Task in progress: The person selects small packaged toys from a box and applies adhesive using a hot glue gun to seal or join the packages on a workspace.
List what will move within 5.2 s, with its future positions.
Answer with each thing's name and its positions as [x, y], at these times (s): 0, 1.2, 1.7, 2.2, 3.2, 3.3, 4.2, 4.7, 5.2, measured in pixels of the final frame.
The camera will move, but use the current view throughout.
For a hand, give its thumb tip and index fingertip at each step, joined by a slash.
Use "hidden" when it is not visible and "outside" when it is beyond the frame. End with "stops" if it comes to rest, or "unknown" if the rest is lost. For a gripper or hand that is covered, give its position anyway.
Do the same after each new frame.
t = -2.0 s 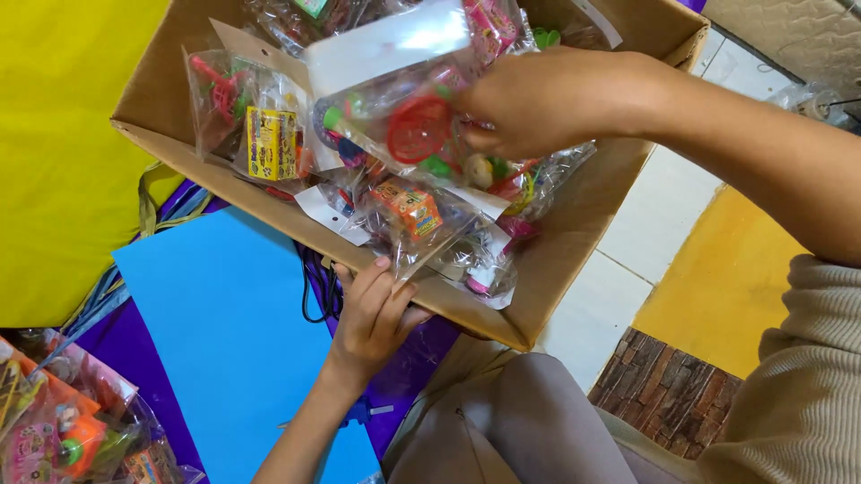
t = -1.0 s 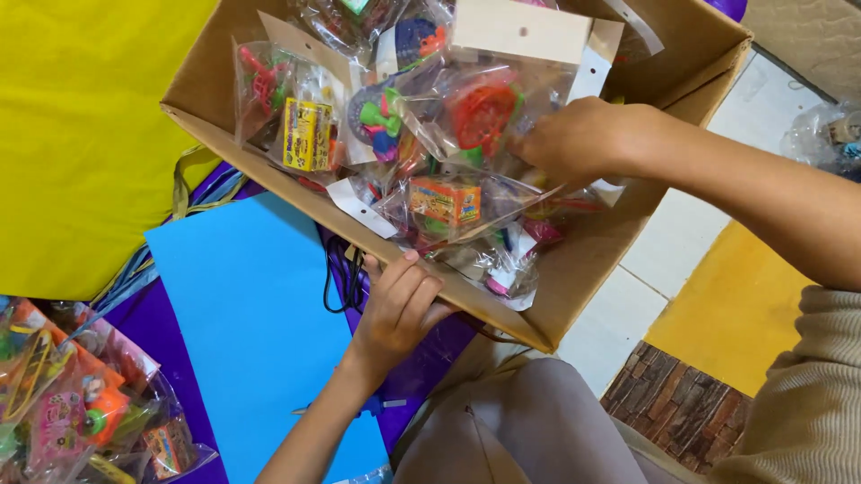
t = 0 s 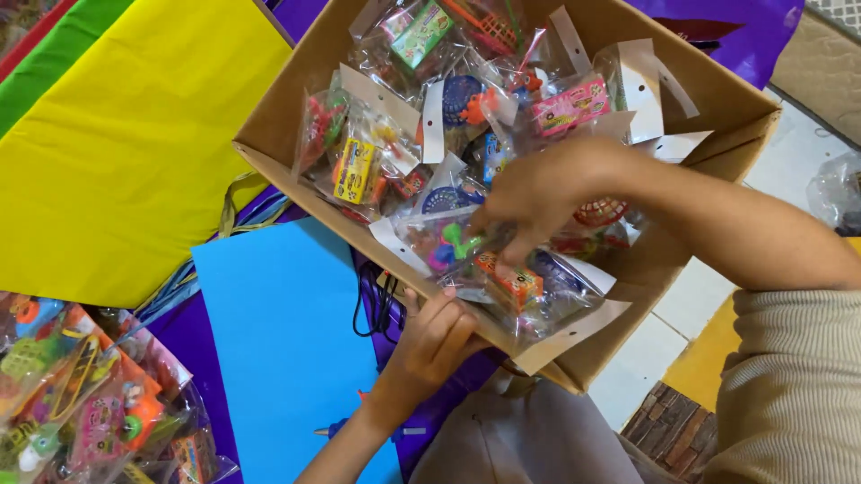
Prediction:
toy bag with green candy box: [421, 35] [421, 35] [421, 35] [421, 35] [421, 35] [421, 35] [421, 35] [421, 35] [408, 91]
bag with green, pink and blue toy: [455, 245] [409, 203] stops
bag with orange toy racket: [490, 27] [490, 27] [490, 27] [490, 27] [475, 21] [483, 38] [437, 116] [501, 38] [501, 38]
right hand: [496, 270]/[473, 237] [498, 169]/[531, 174] [483, 155]/[469, 141] [534, 106]/[510, 114] [512, 74]/[492, 79] [520, 88]/[521, 78] [474, 184]/[433, 165] [496, 53]/[494, 56] [420, 124]/[389, 79]

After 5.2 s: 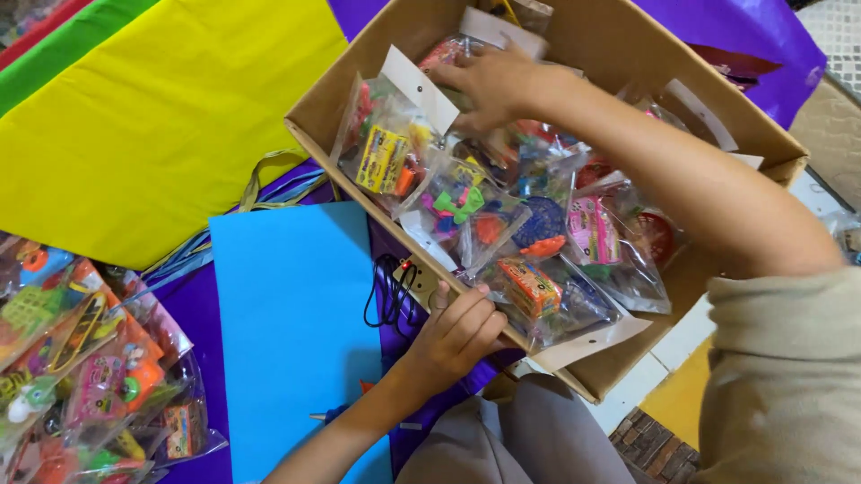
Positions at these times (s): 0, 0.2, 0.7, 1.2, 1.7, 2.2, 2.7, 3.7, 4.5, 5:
toy bag with yellow candy box: [382, 159] [382, 159] [382, 171] [480, 141] [468, 140] [463, 73] stops
toy bag with green candy box: [457, 97] [515, 137] [547, 24] [547, 24] [547, 24] [547, 24] [547, 24] hidden hidden hidden
bag with green, pink and blue toy: [456, 207] [456, 207] [456, 207] [456, 207] [456, 207] hidden hidden hidden [506, 110] [550, 70]
bag with orange toy camera: hidden hidden hidden [392, 173] [392, 173] [392, 173] [381, 170] [396, 126] stops
left hand: [511, 339]/[504, 317] [518, 336]/[504, 318] [515, 334]/[502, 317] [504, 334]/[501, 320] [497, 322]/[503, 321] [510, 335]/[503, 315] [512, 336]/[504, 315] [510, 342]/[499, 325] [494, 330]/[498, 329] [495, 325]/[498, 328]
right hand: [464, 130]/[439, 83] [516, 151]/[500, 135] [411, 165]/[372, 158] [511, 149]/[461, 123] [488, 137]/[451, 131] [451, 198]/[431, 176] [422, 197]/[407, 196] [445, 151]/[440, 134] [478, 186]/[442, 167] [497, 109]/[487, 111]

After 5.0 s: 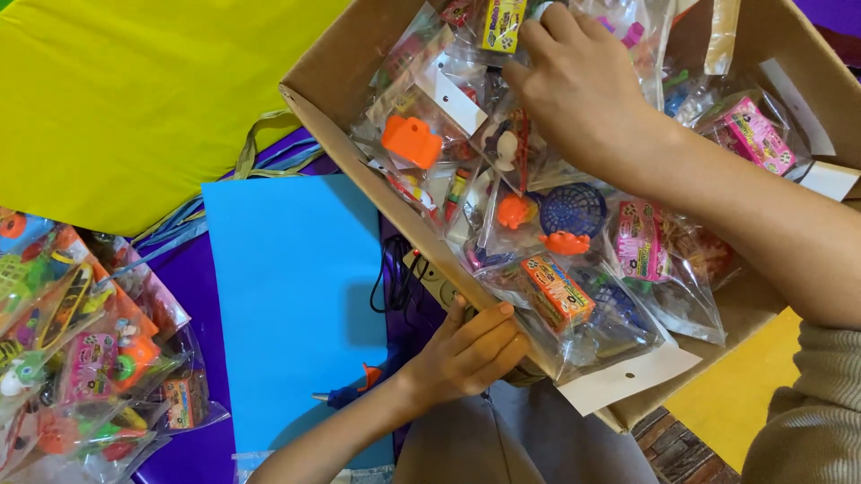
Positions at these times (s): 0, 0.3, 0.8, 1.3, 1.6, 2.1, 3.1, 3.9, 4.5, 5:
cardboard box of toys: [579, 148] [581, 148] [582, 161] outside stops
bagged red, yellow and green spool toy: [457, 192] [457, 192] [452, 235] [444, 293] outside outside outside [332, 467] outside [673, 381]
bag with green, pink and blue toy: [616, 30] [583, 74] [583, 74] hidden hidden hidden hidden hidden hidden hidden
left hand: [516, 334]/[520, 340] [519, 334]/[521, 339] [532, 355]/[535, 329] [451, 380]/[454, 350] outside/[323, 451] outside outside outside outside [496, 383]/[489, 385]
right hand: [541, 77]/[529, 79] [468, 158]/[468, 165] [492, 255]/[470, 247] [448, 310]/[408, 267] outside outside outside outside outside outside/[675, 430]

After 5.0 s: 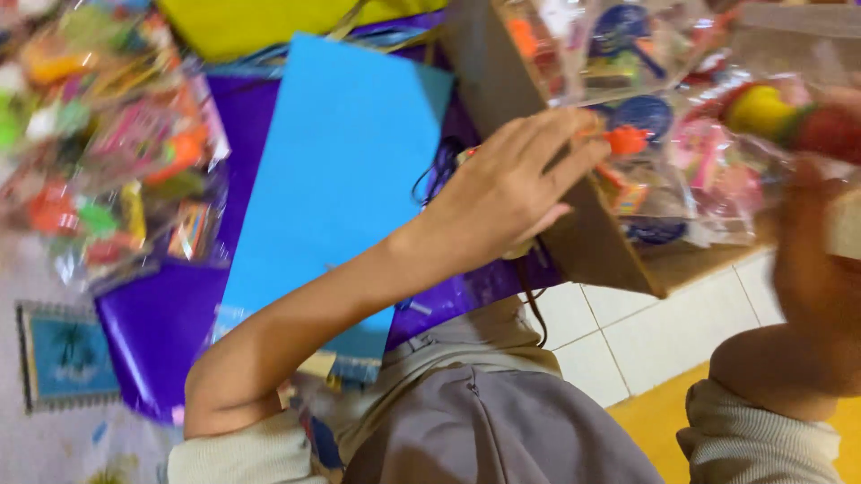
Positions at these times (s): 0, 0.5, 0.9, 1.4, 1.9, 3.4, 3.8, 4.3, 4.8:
cardboard box of toys: [659, 121] [701, 55] [714, 26] [704, 28] [687, 36] [698, 41] [696, 46] [696, 51] [688, 56]
bagged red, yellow and green spool toy: [787, 118] [542, 43] stops
toy bag with orange candy box: [620, 186] [620, 186] [620, 186] [620, 186] hidden [579, 94] [591, 95] [572, 103] [572, 103]
bag with blue toy strainer: [642, 118] [642, 118] [642, 118] [642, 118] [642, 118] [643, 13] [662, 19] stops
bag with blue strainer and pink ball: [619, 34] [619, 34] [634, 14] [660, 7] outside stops
left hand: [567, 211]/[600, 150] [574, 172]/[582, 176] [579, 185]/[582, 178] [571, 179]/[573, 185] [563, 181]/[569, 184] [573, 184]/[576, 182] [576, 182]/[573, 183] [576, 173]/[567, 186] [576, 186]/[564, 190]
right hand: [811, 156]/[805, 110] [738, 44]/outside [578, 57]/[556, 41] [616, 135]/[587, 98] [620, 214]/[652, 206] [619, 142]/[600, 138] [628, 160]/[606, 160] [556, 227]/[566, 222] [589, 173]/[617, 162]

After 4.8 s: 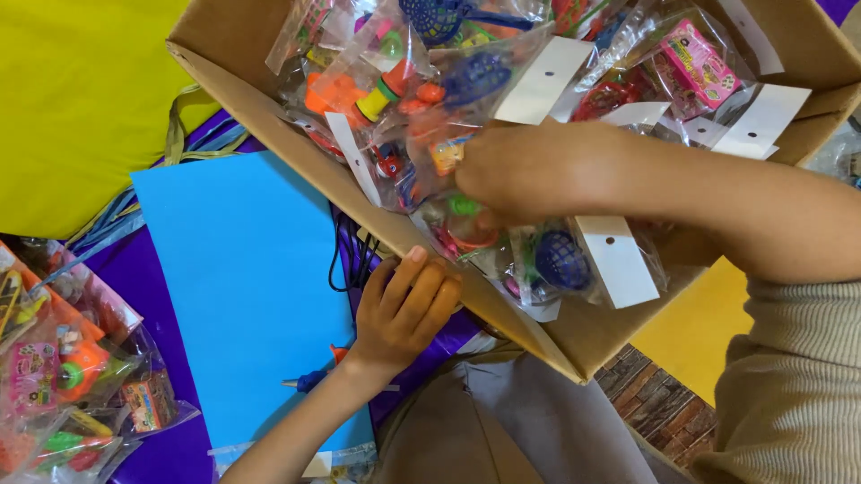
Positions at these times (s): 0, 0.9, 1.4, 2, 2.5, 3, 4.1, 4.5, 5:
cardboard box of toys: [518, 114] [503, 111] [495, 108] [495, 99] [490, 93] [478, 98] [460, 110] stops
toy bag with pink candy box: [697, 63] [697, 63] [697, 63] [697, 63] [552, 136] [552, 150] [435, 170] [476, 170] [476, 170]
toy bag with pink candy box and green ball: [584, 194] [584, 194] [584, 194] [584, 194] [529, 258] [552, 297] stops
left hand: [464, 274]/[453, 282] [459, 270]/[451, 271] [458, 278]/[448, 269] [450, 277]/[449, 271] [452, 277]/[448, 267] [447, 272]/[447, 266] [453, 285]/[435, 267] [450, 283]/[441, 271] [449, 269]/[443, 273]
right hand: [483, 228]/[510, 202] [543, 188]/[530, 184] [560, 198]/[532, 187] [667, 140]/[628, 125] [555, 238]/[524, 165] [565, 214]/[534, 165] [501, 234]/[479, 225] [568, 41]/[558, 65] [565, 216]/[529, 161]

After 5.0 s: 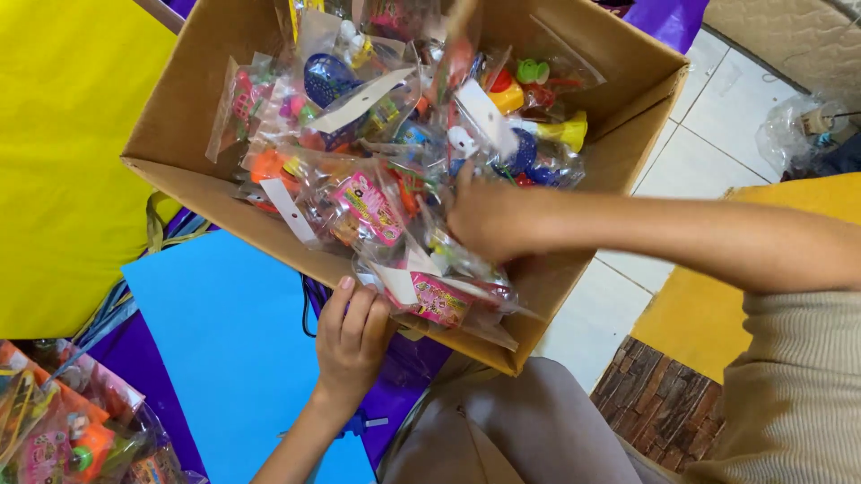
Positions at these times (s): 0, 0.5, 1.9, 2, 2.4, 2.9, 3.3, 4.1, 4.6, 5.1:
cardboard box of toys: [404, 155] [412, 156] [448, 82] stops
small bagged blue toy: hidden hidden [274, 416] [235, 483] outside outside outside outside outside outside
blue hot glue gun: [352, 425] [352, 425] [352, 425] [352, 425] [352, 425] [352, 425] [352, 425] [352, 425] [325, 417] [307, 454]
left hand: [390, 297]/[382, 301] [388, 300]/[384, 301] [277, 409]/[240, 353] outside/[218, 399] outside outside outside outside outside outside
right hand: [480, 230]/[444, 190] [517, 88]/[519, 107] [256, 454]/outside [255, 479]/outside outside outside outside [319, 429]/[274, 460] [344, 399]/[307, 421] [329, 476]/[304, 482]

